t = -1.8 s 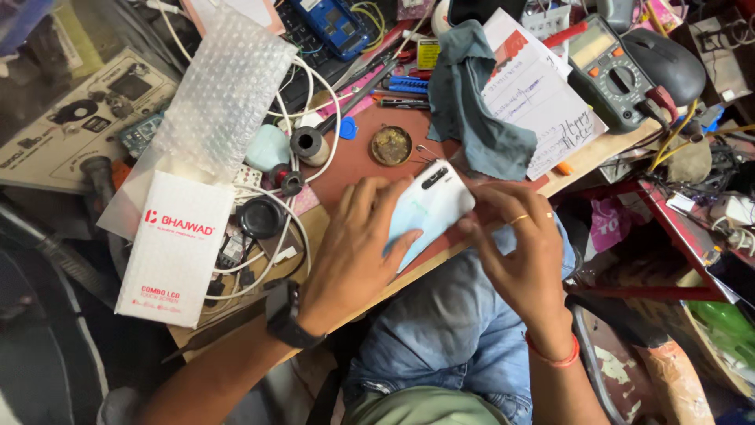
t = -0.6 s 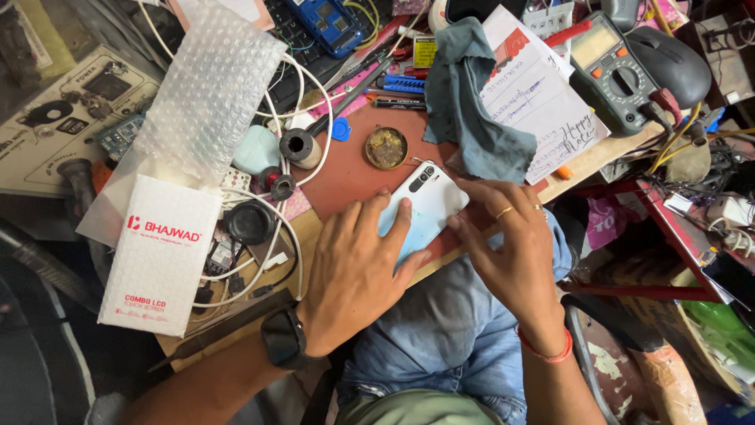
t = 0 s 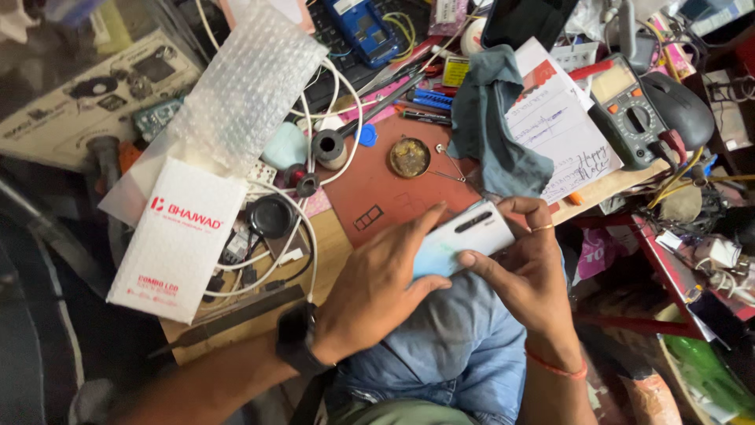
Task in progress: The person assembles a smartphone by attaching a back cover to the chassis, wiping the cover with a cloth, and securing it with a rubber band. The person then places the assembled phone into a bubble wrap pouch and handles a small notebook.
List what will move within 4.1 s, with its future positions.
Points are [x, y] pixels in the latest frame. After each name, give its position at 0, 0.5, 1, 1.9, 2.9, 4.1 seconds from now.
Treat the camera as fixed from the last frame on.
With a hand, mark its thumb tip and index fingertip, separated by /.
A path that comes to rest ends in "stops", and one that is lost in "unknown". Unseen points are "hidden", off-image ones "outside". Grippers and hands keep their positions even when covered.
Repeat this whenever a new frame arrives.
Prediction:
white and blue phone back cover: [458, 242] [397, 185] [374, 202] hidden hidden hidden
black smartphone chassis: [458, 242] [394, 190] [360, 208] [436, 241] [447, 243] [356, 148]
small clear plastic packet: [478, 179] [478, 179] [478, 179] [478, 179] [478, 179] [500, 195]
left hand: [447, 280]/[437, 198] [374, 222]/[412, 203] [330, 212]/[403, 201] [405, 251]/[437, 205] [409, 247]/[448, 211] [377, 199]/[336, 124]
right hand: [464, 248]/[497, 204] [414, 188]/[451, 103] [418, 183]/[430, 121] [545, 205]/[548, 203] [521, 248]/[493, 226] [545, 160]/[564, 149]

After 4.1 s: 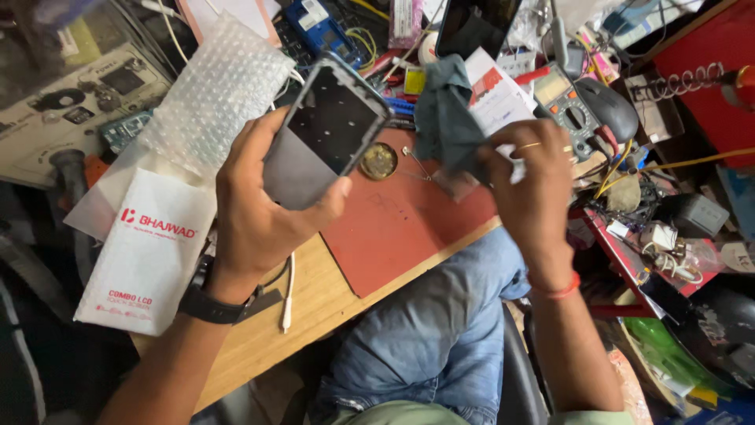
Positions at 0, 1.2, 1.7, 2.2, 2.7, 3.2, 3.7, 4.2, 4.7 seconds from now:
white and blue phone back cover: hidden [351, 175] [387, 197] [390, 205] [389, 212] [415, 257] [411, 237] [409, 226] [412, 241]
black smartphone chassis: [321, 136] [347, 175] [385, 197] [388, 206] [389, 212] [415, 257] [411, 237] [409, 226] [412, 241]
grey-blue cloth: [448, 116] [365, 130] stops
yellow rubber band: [360, 47] [360, 47] [360, 47] [360, 47] [360, 47] [370, 19] [431, 30] hidden hidden
small clear plastic packet: [458, 183] [468, 167] [399, 230] [401, 231] [395, 223] [416, 268] [411, 250] [407, 240] [414, 240]
left hand: [343, 186]/[301, 117] [342, 190]/[403, 181] [387, 202]/[417, 221] [393, 202]/[420, 222] [393, 216]/[410, 224] [417, 263]/[437, 240] [408, 243]/[419, 209] [405, 231]/[411, 183] [408, 240]/[424, 212]
right hand: [493, 149]/[507, 137] [464, 173]/[464, 169] [395, 209]/[399, 196] [412, 228]/[403, 213] [435, 132]/[442, 120] [372, 43]/[366, 42] [446, 25]/[457, 14] [483, 225]/[491, 203] [438, 239]/[429, 224]

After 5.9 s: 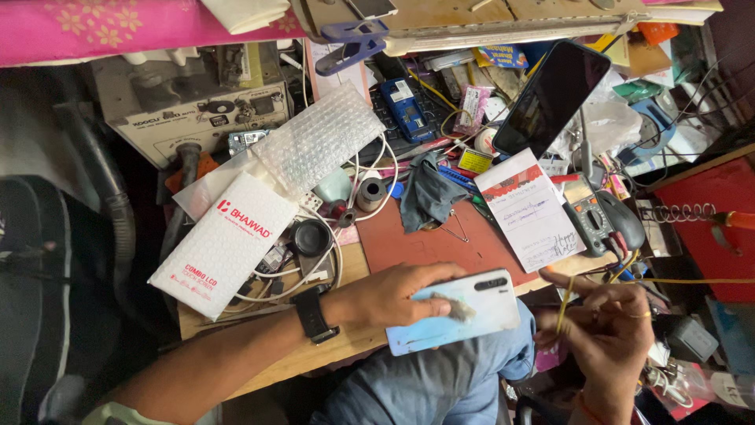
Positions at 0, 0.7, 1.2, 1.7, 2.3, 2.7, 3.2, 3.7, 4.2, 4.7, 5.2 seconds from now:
white and blue phone back cover: [453, 312] [463, 314] [453, 290] [460, 273] [490, 316] [477, 309] [456, 274] [460, 283] [459, 286] [458, 295] [462, 295]
black smartphone chassis: [453, 312] [463, 311] [453, 290] [460, 273] [491, 311] [478, 304] [456, 274] [460, 283] [457, 283] [455, 291] [462, 295]
yellow rubber band: [566, 303] [494, 311] [462, 302] [486, 316] [511, 308] [478, 308] [455, 284] [450, 284] [451, 284] [455, 303] [457, 309]
small clear plastic packet: [454, 308] [461, 314] [454, 285] [457, 268] [456, 271] [455, 273] [454, 275] [458, 289] stops
left hand: [446, 314]/[467, 285] [454, 317]/[463, 278] [444, 283]/[441, 256] [447, 281]/[440, 248] [455, 322]/[492, 300] [454, 312]/[465, 288] [447, 265]/[444, 255] [436, 266]/[434, 256] [442, 286]/[431, 268] [466, 289]/[443, 281] [455, 280]/[464, 260]
right hand: [550, 315]/[576, 298] [481, 332]/[481, 294] [490, 344]/[491, 359] [555, 351]/[548, 344] [492, 327]/[521, 287] [493, 318]/[512, 289] [459, 309]/[464, 305] [472, 287]/[491, 277] [475, 277]/[510, 257] [506, 285]/[510, 269] [512, 304]/[517, 290]

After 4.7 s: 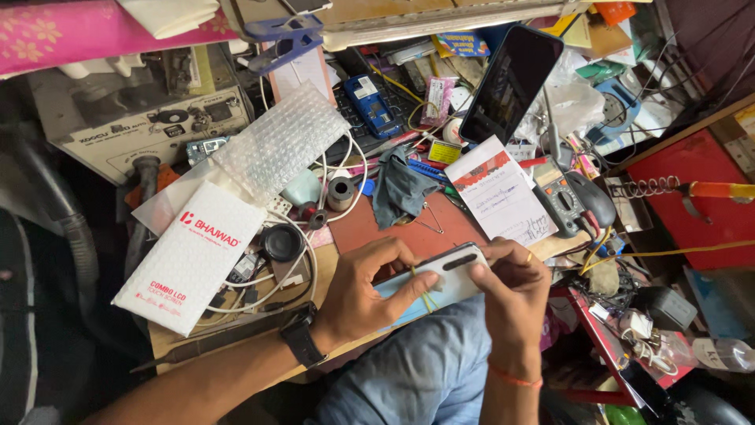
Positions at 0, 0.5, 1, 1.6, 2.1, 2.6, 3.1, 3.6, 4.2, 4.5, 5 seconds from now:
black smartphone chassis: [425, 281] [432, 285] [424, 271] [423, 251] [419, 247] [423, 248] stops
yellow rubber band: [423, 293] [426, 300] [428, 272] [417, 250] [417, 250] [420, 251] stops
small clear plastic packet: [432, 283] [429, 280] [437, 269] hidden hidden hidden hidden hidden hidden hidden hidden
left hand: [431, 277]/[410, 272] [421, 270]/[430, 249] [409, 249]/[448, 270] [427, 277]/[422, 220] [435, 279]/[416, 216] [438, 281]/[418, 218] stops
right hand: [475, 271]/[479, 254] [483, 289]/[488, 275] [478, 232]/[473, 216] [441, 264]/[453, 245] [445, 264]/[454, 255] [447, 264]/[455, 257] stops

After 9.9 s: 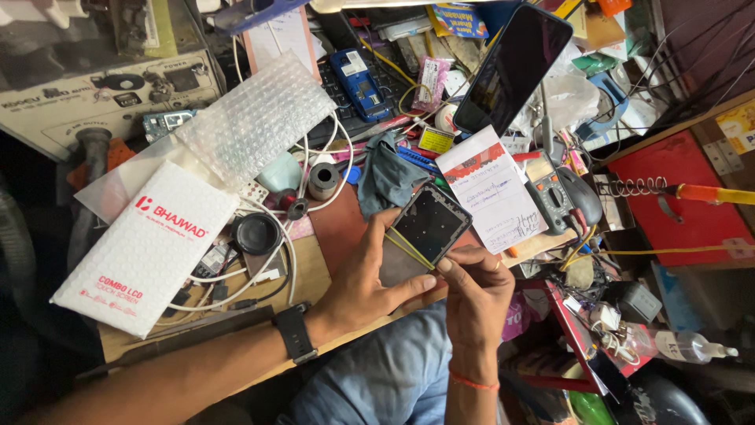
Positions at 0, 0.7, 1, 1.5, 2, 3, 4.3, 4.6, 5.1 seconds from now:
black smartphone chassis: [419, 244] [423, 250] [423, 247] [454, 279] [463, 298] [515, 302] outside outside outside
yellow rubber band: [410, 249] [412, 256] [407, 257] [455, 278] [465, 297] [516, 301] outside outside outside
bubble wrap pouch: [258, 122] [258, 122] [258, 122] [287, 119] [282, 118] [386, 316] hidden hidden hidden
left hand: [430, 281]/[405, 213] [430, 292]/[406, 212] [437, 312]/[399, 220] [315, 175]/[289, 113] [296, 159]/[275, 71] [395, 373]/[380, 267] unknown
right hand: [448, 263]/[454, 255] [474, 253]/[474, 240] [441, 263]/[445, 257] [485, 284]/[494, 268] [499, 305]/[502, 280] [547, 314]/[553, 293] outside outside outside

